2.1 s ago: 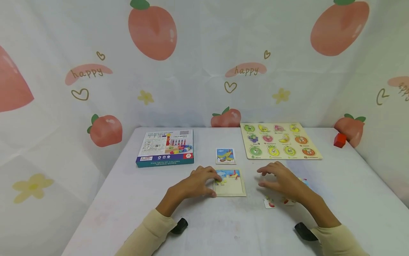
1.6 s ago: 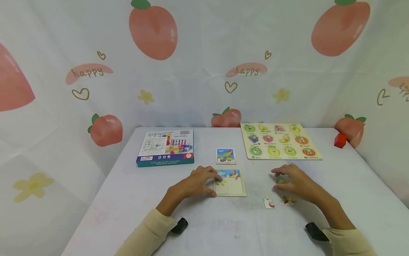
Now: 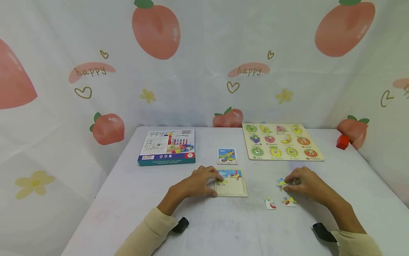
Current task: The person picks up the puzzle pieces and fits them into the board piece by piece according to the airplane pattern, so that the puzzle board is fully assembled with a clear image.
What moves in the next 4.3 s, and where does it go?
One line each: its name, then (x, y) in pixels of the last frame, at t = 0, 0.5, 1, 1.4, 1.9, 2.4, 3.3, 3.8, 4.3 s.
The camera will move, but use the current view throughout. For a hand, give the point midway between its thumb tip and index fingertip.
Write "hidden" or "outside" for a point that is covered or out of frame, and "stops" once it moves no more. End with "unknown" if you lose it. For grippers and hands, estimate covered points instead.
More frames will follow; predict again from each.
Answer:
yellow airplane-body puzzle piece: (282, 183) (277, 182) (264, 181) (250, 181) (237, 181) (230, 181) stops
right hand: (284, 188) (279, 186) (265, 185) (252, 185) (239, 184) (232, 184) stops

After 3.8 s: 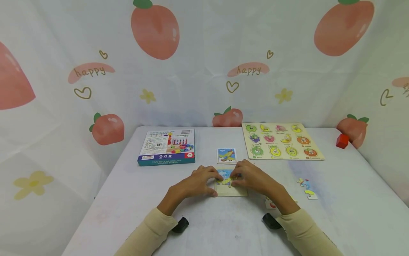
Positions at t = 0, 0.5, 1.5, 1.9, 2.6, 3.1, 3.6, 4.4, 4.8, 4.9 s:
right hand: (230, 184) (230, 183) (249, 181) (272, 185) (301, 184) (306, 184) stops

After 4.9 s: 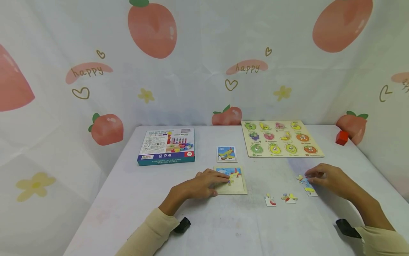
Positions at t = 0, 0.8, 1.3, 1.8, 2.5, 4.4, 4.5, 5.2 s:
blue sky puzzle piece: (304, 180) (302, 178) (300, 177) (287, 174) (261, 175) (236, 178) stops
right hand: (307, 180) (303, 182) (302, 181) (290, 178) (263, 177) (238, 182) stops

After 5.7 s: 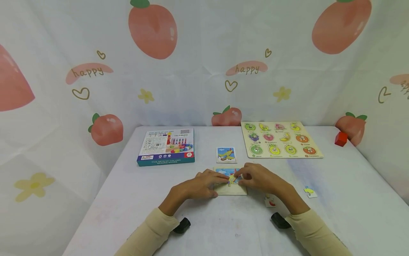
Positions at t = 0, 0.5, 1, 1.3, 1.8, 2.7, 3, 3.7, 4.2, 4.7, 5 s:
white and red corner puzzle piece: (270, 202) (270, 202) (270, 202) (270, 202) (270, 202) (270, 202) (268, 201) (244, 190) (230, 186) (223, 187) (221, 187)
right hand: (235, 183) (237, 181) (241, 180) (251, 184) (266, 200) (269, 206) (267, 205) (245, 194) (231, 190) (224, 190) (221, 191)

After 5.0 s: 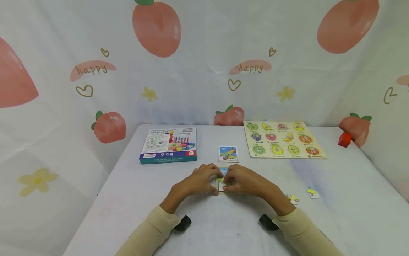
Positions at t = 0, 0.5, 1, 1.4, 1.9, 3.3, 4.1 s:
right hand: (223, 190) (223, 190) (223, 190) (223, 190) (229, 185) (284, 200) (292, 205)

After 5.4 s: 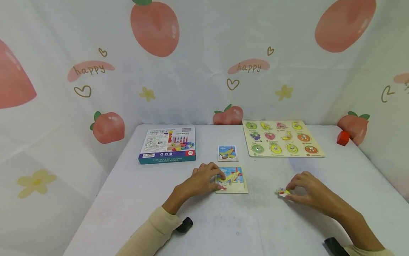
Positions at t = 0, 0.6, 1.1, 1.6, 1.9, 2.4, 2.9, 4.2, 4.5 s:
yellow, red and white edge puzzle piece: (283, 193) (265, 187) (246, 185) (233, 185) (229, 186) stops
right hand: (285, 198) (268, 192) (248, 188) (235, 189) (232, 190) (232, 190) (231, 190) (232, 188) (239, 183)

